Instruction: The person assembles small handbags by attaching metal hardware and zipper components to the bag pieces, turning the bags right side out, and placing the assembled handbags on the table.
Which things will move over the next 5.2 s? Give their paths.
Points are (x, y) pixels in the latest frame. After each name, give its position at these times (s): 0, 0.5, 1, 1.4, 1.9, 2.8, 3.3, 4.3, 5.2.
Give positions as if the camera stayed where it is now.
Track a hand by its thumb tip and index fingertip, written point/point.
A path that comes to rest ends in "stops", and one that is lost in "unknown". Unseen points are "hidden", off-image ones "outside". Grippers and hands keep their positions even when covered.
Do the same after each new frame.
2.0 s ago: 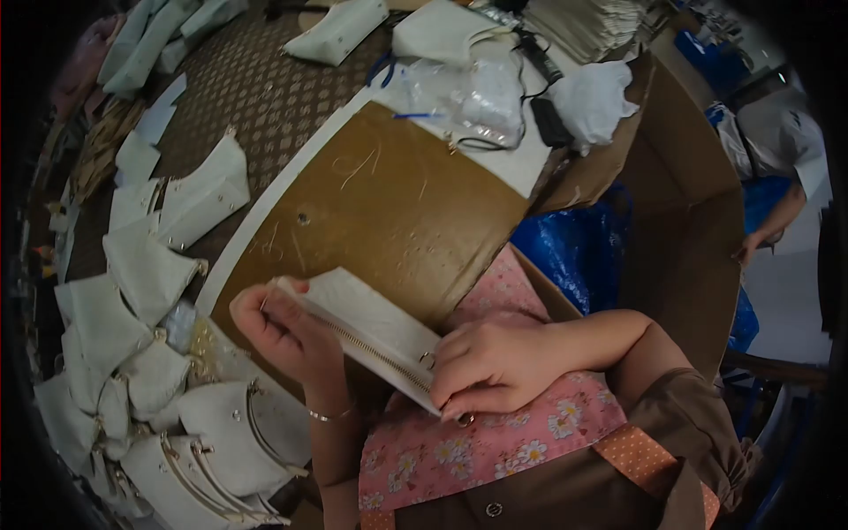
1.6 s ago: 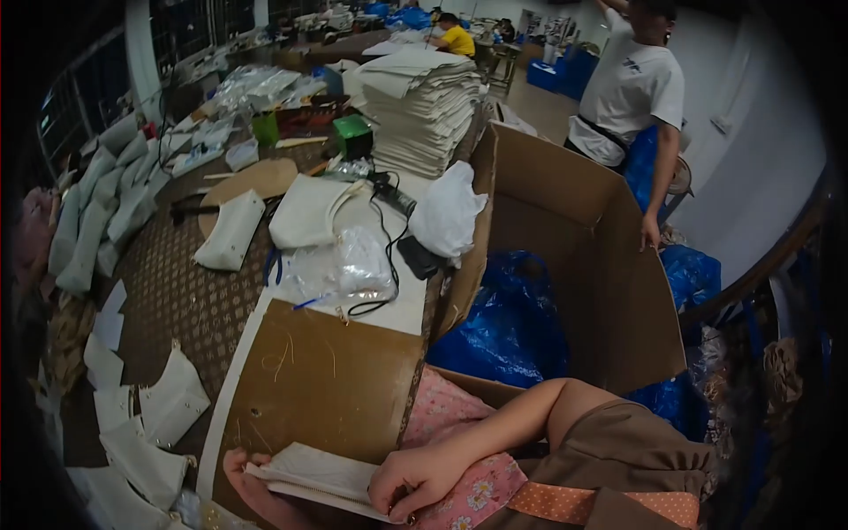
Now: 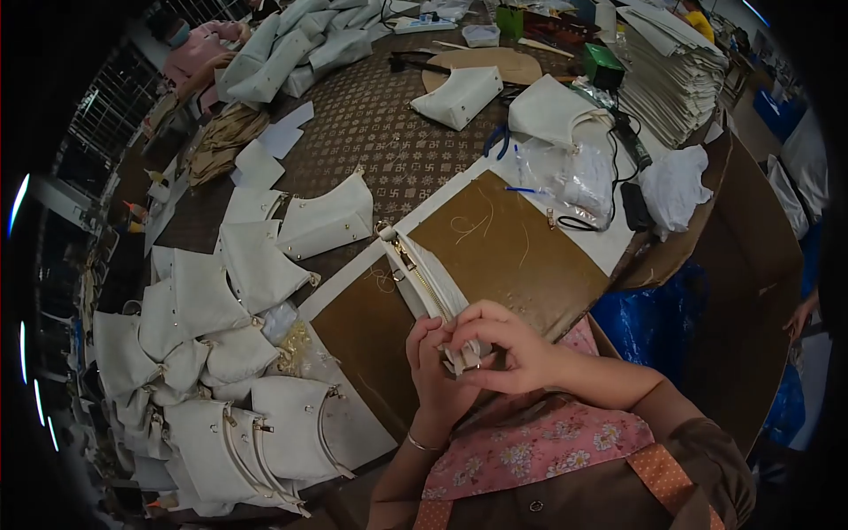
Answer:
left hand: (483, 354)/(446, 328) (441, 358)/(441, 339) (450, 343)/(445, 338) (442, 356)/(437, 341) (442, 356)/(438, 341) (404, 361)/(403, 348) (421, 353)/(418, 345) (430, 344)/(433, 337) (435, 335)/(442, 336)
right hand: (470, 382)/(452, 347) (459, 352)/(456, 341) (466, 354)/(460, 345) (460, 351)/(452, 344) (458, 354)/(450, 352) (454, 359)/(455, 356) (454, 354)/(453, 350) stops

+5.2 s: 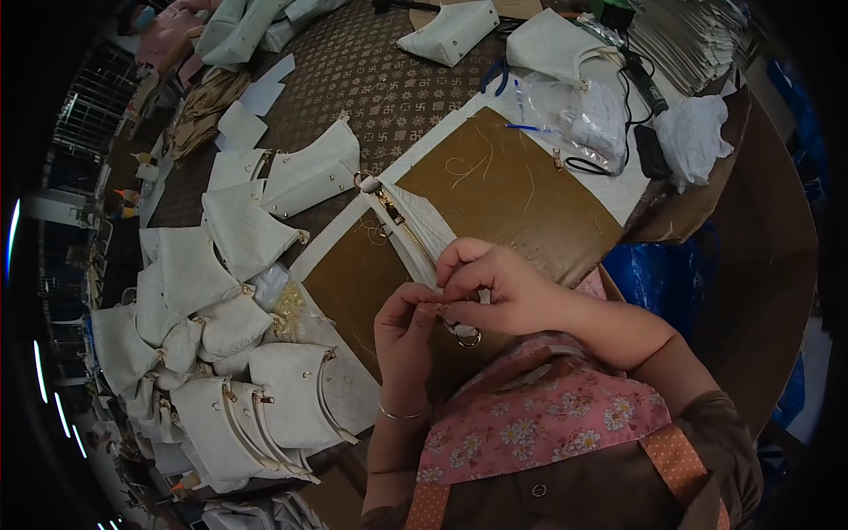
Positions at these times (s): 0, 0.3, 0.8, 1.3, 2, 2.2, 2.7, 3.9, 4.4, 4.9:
white zippered handbag: (417, 238) (416, 239) (411, 242) (413, 240) (505, 162) stops
white zippered handbag: (313, 172) (313, 172) (313, 172) (313, 172) (313, 172) (310, 168) (383, 258) (412, 283) (419, 262) (424, 260)
white zippered handbag: (297, 394) (297, 394) (297, 394) (297, 394) (297, 394) (297, 394) (297, 394) (283, 270) (340, 188) (340, 188)
left hand: (424, 298)/(434, 299) (427, 304)/(434, 304) (422, 303)/(428, 301) (425, 305)/(435, 299) (359, 182)/(322, 164) (356, 193)/(327, 186) (427, 328)/(415, 340) (258, 292)/(243, 285) (287, 353)/(270, 334) (316, 348)/(289, 336)
right hand: (454, 318)/(453, 313) (461, 315)/(454, 309) (457, 323)/(449, 316) (455, 320)/(452, 314) (539, 223)/(533, 162) (548, 233)/(563, 162) (425, 307)/(442, 208) (474, 327)/(445, 297) (467, 322)/(448, 281) (471, 317)/(455, 278)

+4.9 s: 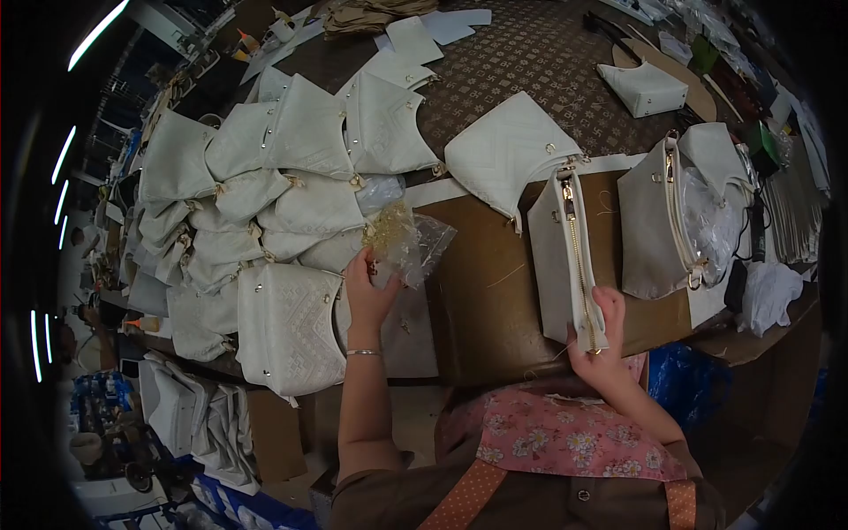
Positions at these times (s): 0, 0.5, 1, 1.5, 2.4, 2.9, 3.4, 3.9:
white zippered handbag: (564, 260) (564, 259) (568, 267) (565, 303) stops
left hand: (392, 277)/(373, 250) (431, 266)/(410, 246) (423, 297)/(421, 284) outside outside outside (561, 378)/(557, 357) (526, 408)/(524, 400)
right hand: (576, 330)/(594, 290) (577, 329)/(596, 290) (587, 344)/(602, 296) outside unknown

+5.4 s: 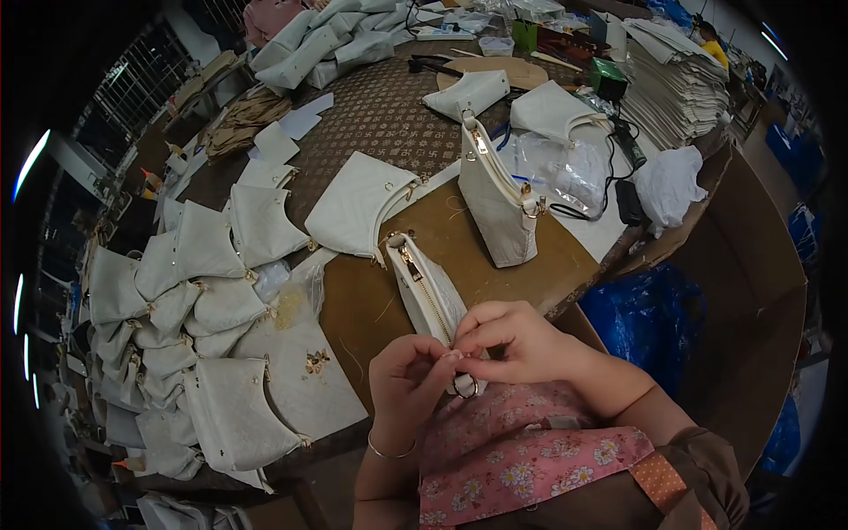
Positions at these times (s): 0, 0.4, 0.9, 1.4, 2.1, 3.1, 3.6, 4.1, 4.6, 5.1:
left hand: (452, 361)/(444, 355) (443, 379)/(442, 363) (447, 371)/(444, 359) (309, 381)/(298, 373) (367, 351)/(371, 342) (428, 357)/(433, 349) (437, 373)/(435, 362) (442, 371)/(441, 365) (449, 367)/(448, 360) (446, 365)/(447, 359)
right hand: (469, 368)/(462, 360) (466, 375)/(454, 366) (466, 376)/(459, 369) (457, 378)/(458, 372) (454, 381)/(459, 377) (455, 380)/(460, 376) (454, 378)/(459, 374) (454, 380)/(453, 375) (463, 379)/(462, 372) (465, 379)/(465, 373)

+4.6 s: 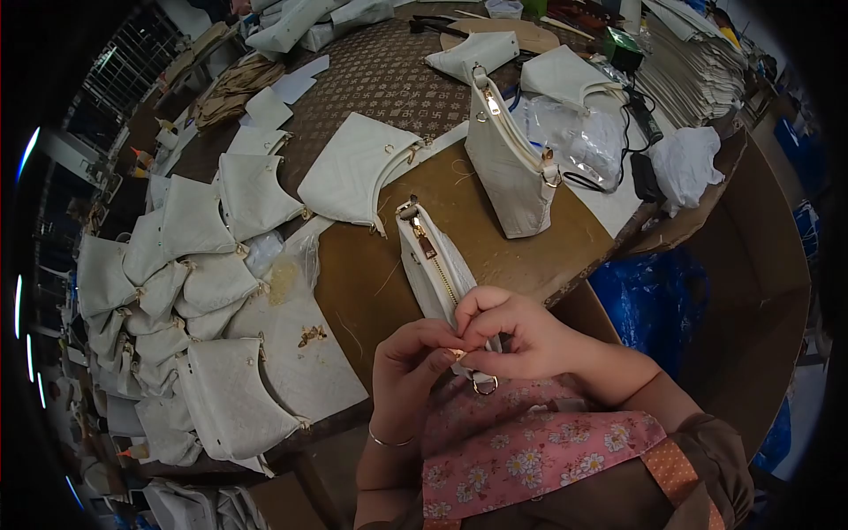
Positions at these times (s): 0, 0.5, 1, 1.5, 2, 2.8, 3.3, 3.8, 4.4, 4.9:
white zippered handbag: (437, 276) (437, 276) (435, 293) (460, 189) stops
white zippered handbag: (355, 168) (355, 168) (355, 168) (355, 168) (358, 163) (397, 280) (394, 269) (399, 269) (405, 264) (403, 263)
left hand: (459, 355)/(458, 347) (456, 353)/(457, 346) (430, 359)/(430, 334) (342, 311)/(331, 294) (343, 219)/(345, 198) (462, 366)/(433, 365) (422, 344)/(426, 328) (421, 348)/(414, 327) (407, 352)/(412, 338) (405, 353)/(404, 336)
right hand: (474, 368)/(474, 360) (477, 369)/(478, 361) (477, 412)/(452, 366) (507, 223)/(489, 194) (511, 271)/(529, 203) (450, 372)/(433, 349) (439, 336)/(433, 329) (443, 346)/(437, 339) (441, 352)/(427, 346) (433, 348)/(420, 344)

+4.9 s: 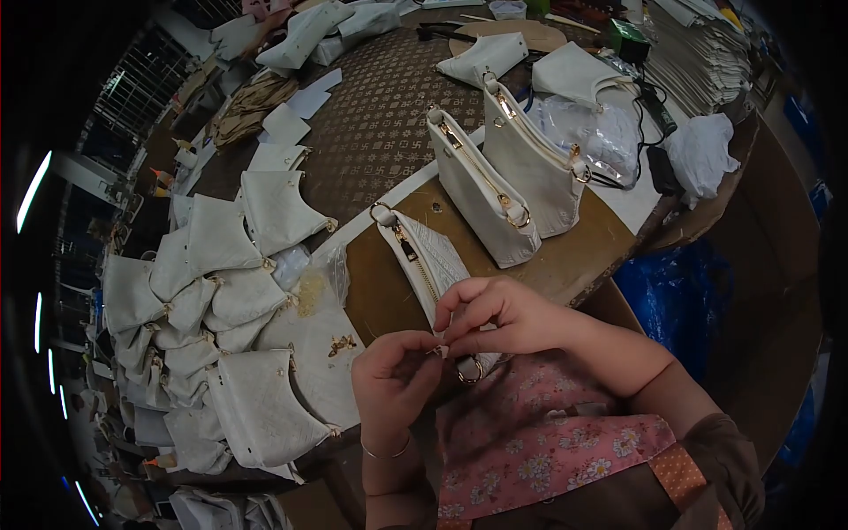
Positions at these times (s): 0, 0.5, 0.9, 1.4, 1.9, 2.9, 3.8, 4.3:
left hand: (433, 359)/(431, 343) (345, 347)/(350, 333) (332, 361)/(323, 351) (402, 349)/(403, 335) (431, 359)/(425, 344) (439, 343)/(443, 339) (442, 339)/(448, 330) (447, 336)/(452, 330)
right hand: (460, 354)/(447, 350) (459, 353)/(462, 348) (457, 355)/(460, 352) (457, 365)/(466, 361) (455, 351)/(462, 348) (457, 353)/(462, 350) (466, 351)/(469, 346) (463, 352)/(469, 348)

